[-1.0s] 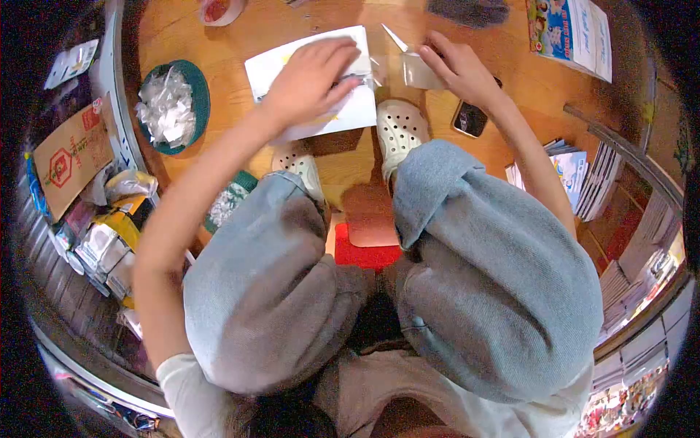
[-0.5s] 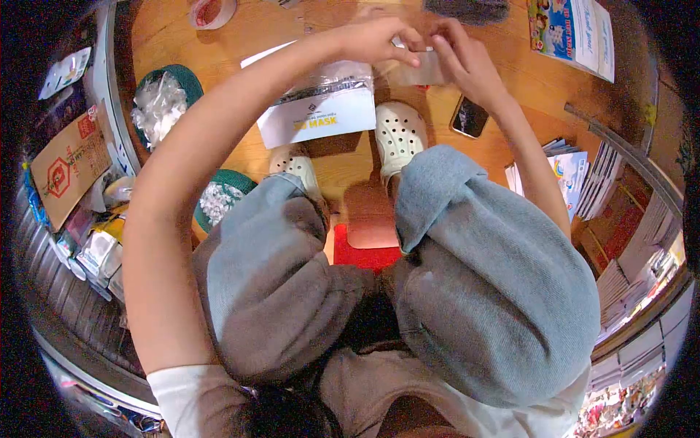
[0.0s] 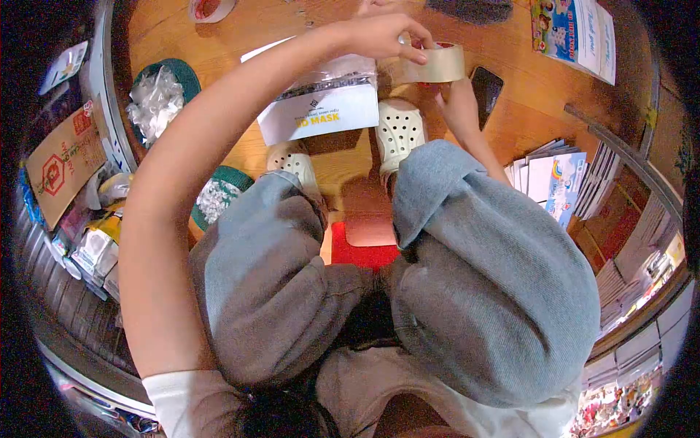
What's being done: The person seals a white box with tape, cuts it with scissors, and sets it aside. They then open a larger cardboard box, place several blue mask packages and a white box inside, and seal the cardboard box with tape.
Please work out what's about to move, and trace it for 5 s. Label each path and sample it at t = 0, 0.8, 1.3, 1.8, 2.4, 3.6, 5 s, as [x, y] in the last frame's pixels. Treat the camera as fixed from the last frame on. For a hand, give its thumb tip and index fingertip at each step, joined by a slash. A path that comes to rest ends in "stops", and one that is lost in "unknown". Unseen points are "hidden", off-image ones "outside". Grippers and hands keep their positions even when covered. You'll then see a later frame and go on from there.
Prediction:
clear packing tape roll: [434, 62] [436, 62] [436, 63] [435, 63] [440, 59] [406, 21] [410, 24]
red-handled scissors: hidden [429, 117] [413, 115] [410, 109] [409, 109] [441, 76] [441, 76]
left hand: [424, 66]/[426, 48] [422, 63]/[420, 49] [425, 60]/[426, 46] [427, 60]/[428, 48] [429, 57]/[430, 45] [384, 22]/[389, 9] [286, 111]/[276, 71]
right hand: [437, 88]/[444, 75] [437, 123]/[432, 114] [424, 147]/[416, 135] [403, 135]/[401, 132] [402, 134]/[398, 132] [394, 71]/[390, 78] [370, 72]/[373, 98]

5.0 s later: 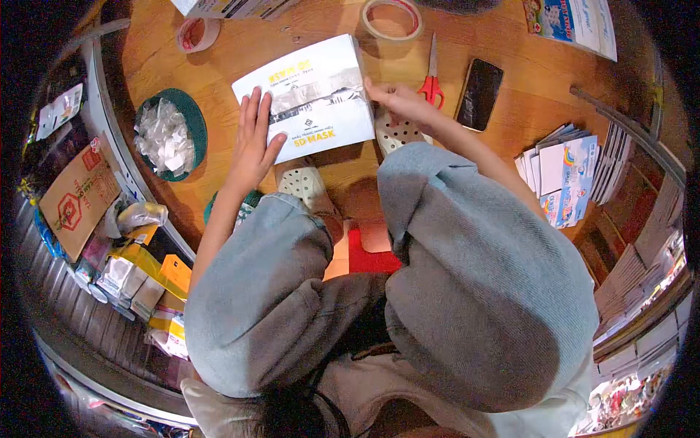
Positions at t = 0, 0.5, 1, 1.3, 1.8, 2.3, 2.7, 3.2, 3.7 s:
white 5D mask box: [305, 100] [309, 99] [308, 98] [312, 98] [309, 97] [279, 131] outside outside outside
right hand: [360, 83]/[368, 107] [377, 67]/[372, 88] [364, 61]/[359, 85] [358, 62]/[364, 95] [361, 62]/[369, 82] [354, 137]/[341, 104] outside/[285, 365] outside [542, 370]/[601, 375]

